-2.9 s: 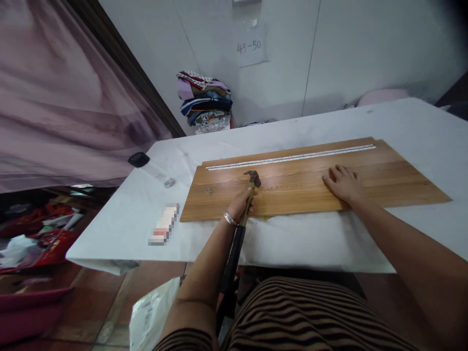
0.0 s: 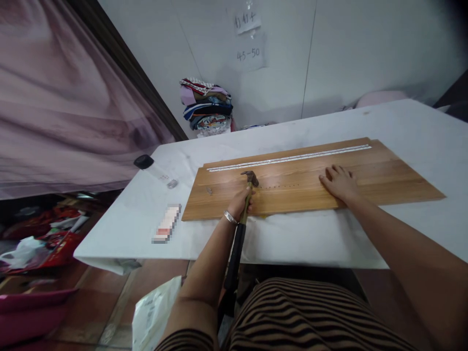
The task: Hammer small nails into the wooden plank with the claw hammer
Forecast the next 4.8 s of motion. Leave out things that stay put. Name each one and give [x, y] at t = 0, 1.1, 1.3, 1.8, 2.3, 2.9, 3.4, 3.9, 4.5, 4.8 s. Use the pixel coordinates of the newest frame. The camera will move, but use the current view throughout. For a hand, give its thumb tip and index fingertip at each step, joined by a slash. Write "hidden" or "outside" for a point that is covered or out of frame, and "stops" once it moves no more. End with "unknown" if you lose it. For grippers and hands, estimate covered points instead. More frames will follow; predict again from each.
claw hammer with black grip: [242, 223] [243, 223] [244, 223] [243, 222] [263, 199] [293, 201] [290, 208] stops
left hand: [250, 185]/[254, 193] [252, 185]/[255, 194] [252, 185]/[255, 194] [251, 183]/[255, 192] [255, 166]/[259, 172] [264, 176]/[268, 183] [247, 190]/[245, 185] stops

